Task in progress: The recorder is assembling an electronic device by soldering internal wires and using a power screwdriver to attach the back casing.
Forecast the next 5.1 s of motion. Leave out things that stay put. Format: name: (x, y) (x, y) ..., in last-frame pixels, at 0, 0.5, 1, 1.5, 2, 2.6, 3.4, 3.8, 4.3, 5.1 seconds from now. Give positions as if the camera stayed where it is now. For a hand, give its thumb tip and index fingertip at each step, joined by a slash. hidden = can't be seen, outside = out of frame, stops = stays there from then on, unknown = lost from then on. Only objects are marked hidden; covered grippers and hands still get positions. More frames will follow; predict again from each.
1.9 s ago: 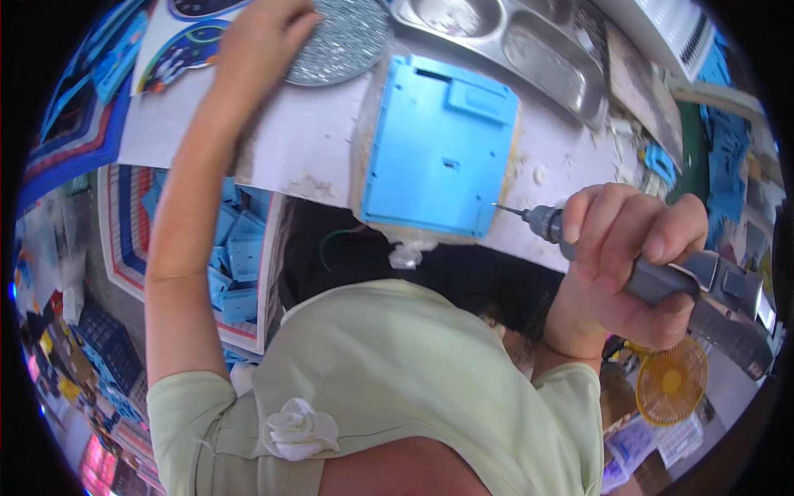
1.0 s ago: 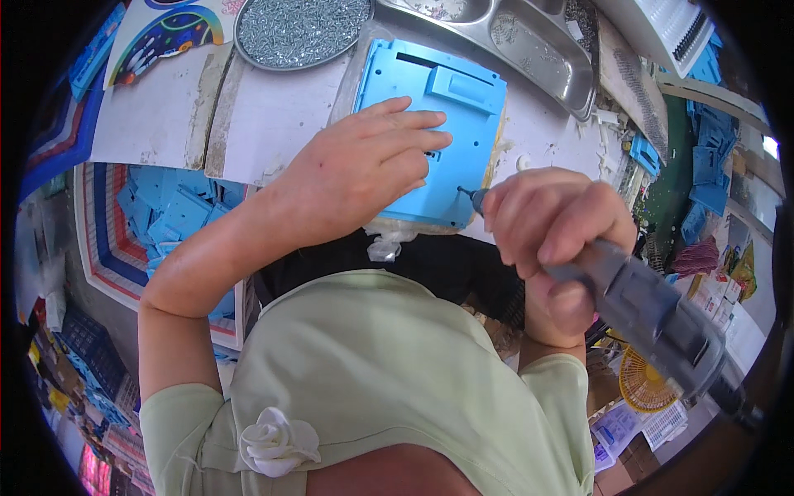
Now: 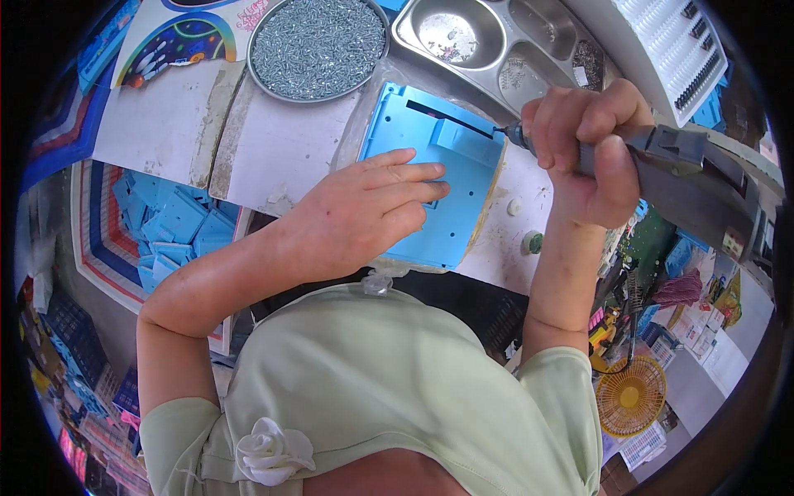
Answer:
gray power screwdriver: (658, 167) (651, 158) (643, 304) (607, 243) (608, 95) (565, 42) (641, 138) (646, 150) (632, 163) (566, 49)
left hand: (404, 228)/(408, 220) (417, 219)/(425, 209) (409, 210)/(416, 196) (381, 200)/(376, 194) (388, 212)/(367, 208) (392, 216)/(373, 218) (401, 134)/(376, 137) (391, 136)/(369, 138) (392, 151)/(371, 153) (396, 202)/(386, 200)
right hand: (616, 155)/(587, 129) (672, 169)/(633, 110) (664, 419)/(641, 298) (686, 371)/(612, 208) (661, 101)/(556, 30) (530, 15)/(455, 10) (756, 243)/(674, 89) (749, 272)/(670, 96) (737, 301)/(651, 115) (538, 18)/(477, 15)

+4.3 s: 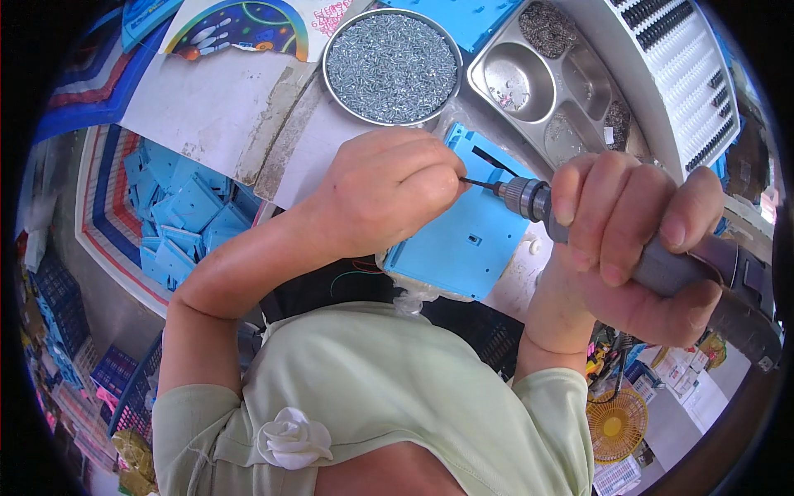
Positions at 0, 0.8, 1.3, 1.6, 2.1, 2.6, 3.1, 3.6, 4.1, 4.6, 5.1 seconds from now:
gray power screwdriver: (664, 260) (640, 167) (634, 200) (648, 241) (619, 322) (567, 333) (560, 336) (566, 394) (553, 413) (508, 413) (631, 366)
left hand: (453, 188)/(440, 190) (442, 232)/(435, 230) (436, 229)/(440, 222) (444, 224)/(436, 213) (436, 222)/(428, 210) (382, 69)/(374, 60) (386, 126)/(379, 112) (405, 256)/(406, 250) (404, 266)/(403, 260) (338, 224)/(373, 166) (459, 252)/(484, 240)
right hand: (708, 338)/(681, 240) (624, 132)/(575, 108) (573, 179)/(551, 158) (615, 242)/(592, 180) (641, 413)/(611, 300) (507, 376)/(498, 279) (471, 406)/(482, 291) (558, 481)/(540, 377) (545, 490)/(536, 400) (422, 426)/(443, 356) (633, 392)/(635, 346)

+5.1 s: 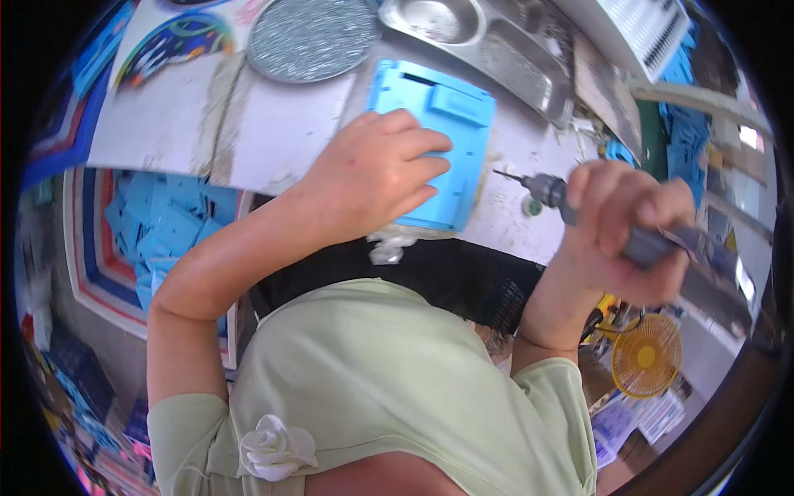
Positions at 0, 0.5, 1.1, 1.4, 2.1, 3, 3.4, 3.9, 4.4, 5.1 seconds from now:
gray power screwdriver: (645, 242) (647, 195) (697, 263) (676, 181) (689, 202) (678, 82) (663, 39) stops
blue device with closed back cover: (429, 146) (420, 148) (306, 117) (163, 285) hidden hidden hidden hidden hidden hidden
open blue device with circuit board and wires: hidden hidden hidden hidden hidden (456, 119) (424, 140) (423, 150) stops
left hand: (422, 185)/(444, 164) (410, 184)/(435, 167) (228, 134)/(198, 115) (162, 283)/(171, 278) unknown
right hand: (660, 275)/(641, 215) (624, 186)/(593, 161) (723, 294)/(713, 244) (711, 196)/(682, 159) (694, 195)/(673, 171) (516, 113)/(495, 81) (469, 140)/(478, 119) (478, 181)/(482, 163) (395, 235)/(397, 198) (438, 221)/(440, 198)

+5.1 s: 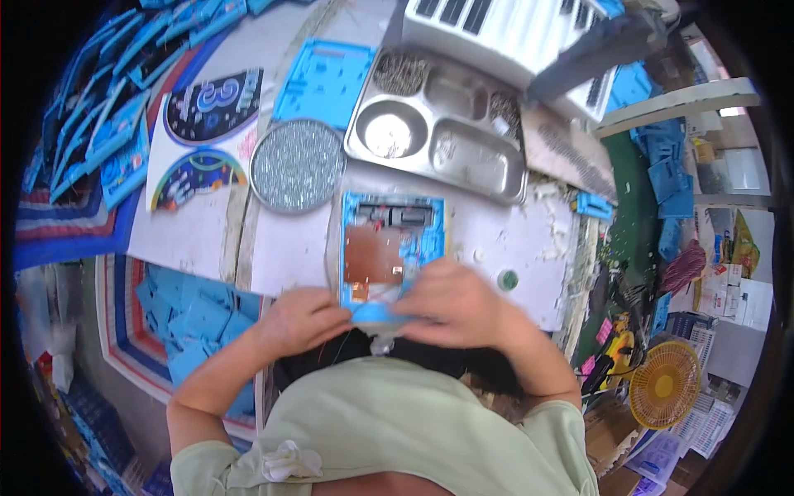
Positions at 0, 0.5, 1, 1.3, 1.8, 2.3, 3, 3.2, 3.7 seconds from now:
small round black speaker: hidden (572, 11) (657, 85) (411, 295) stops
white plastic plunger button: hidden hidden hidden hidden hidden (563, 253) (484, 289) (456, 297) (481, 320)
small metal spring: hidden hidden hidden hidden hidden hidden (441, 277) (420, 290) (448, 325)
left hand: (345, 328)/(346, 316) (344, 337)/(347, 325) (339, 328)/(346, 315) (341, 326)/(348, 313) (340, 326)/(344, 314) (398, 211)/(397, 197) (437, 276)/(443, 267) (410, 292)/(423, 294) (423, 295)/(427, 279)
right hand: (416, 311)/(413, 293) (573, 17)/(572, 7) (653, 93)/(651, 88) (428, 292)/(422, 284) (441, 295)/(437, 280) (553, 251)/(559, 237) (483, 299)/(498, 279) (462, 308)/(468, 287) (474, 334)/(482, 308)

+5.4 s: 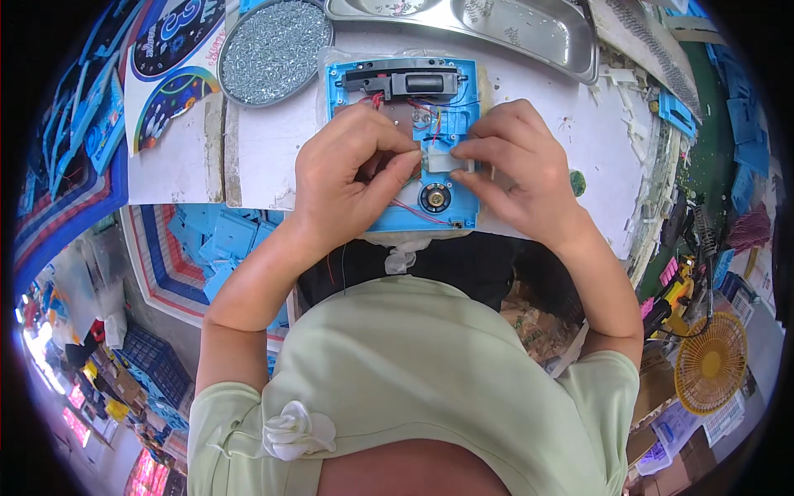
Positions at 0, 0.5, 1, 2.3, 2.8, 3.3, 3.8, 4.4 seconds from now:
small silver motor: hidden hidden (596, 78) (634, 164) (598, 173) (609, 171) (577, 179) (520, 197)
left hand: (411, 156)/(407, 150) (397, 157)/(395, 155) (400, 162)/(403, 153) outside outside outside (566, 168)/(582, 159) (481, 218)/(491, 185)
right hand: (467, 175)/(468, 154) (625, 111)/(634, 105) (597, 82)/(605, 73) (618, 178)/(632, 143) (598, 193)/(595, 157) (601, 187)/(606, 154) (579, 194)/(573, 161) (520, 226)/(503, 161)

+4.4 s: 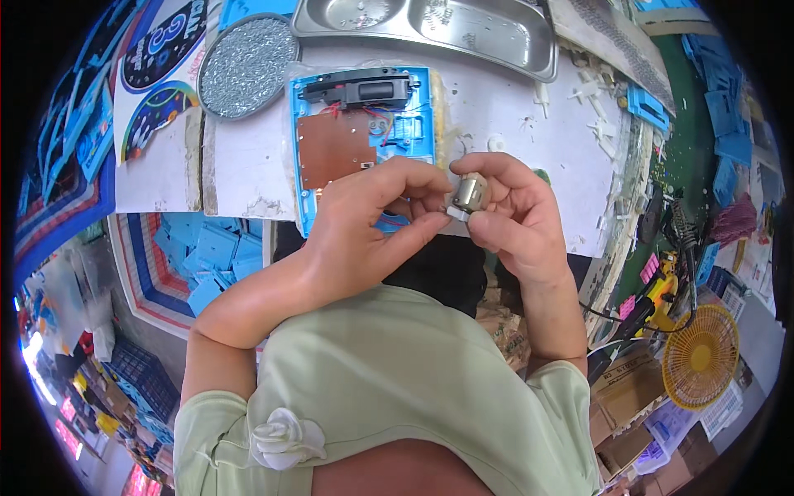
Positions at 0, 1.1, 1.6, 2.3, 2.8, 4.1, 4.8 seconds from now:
small silver motor: (470, 193) (425, 224) (497, 162) (407, 127) stops
left hand: (435, 217)/(443, 184) (394, 221)/(394, 208) (373, 147)/(382, 112) (340, 187)/(352, 160) (347, 190)/(359, 163) (388, 124)/(394, 113) (386, 118)/(388, 111)
right hand: (472, 222)/(454, 160) (424, 232)/(429, 210) (488, 178)/(496, 148) (425, 139)/(423, 116) (436, 140)/(425, 110) (415, 123)/(423, 109) (413, 120)/(420, 103)

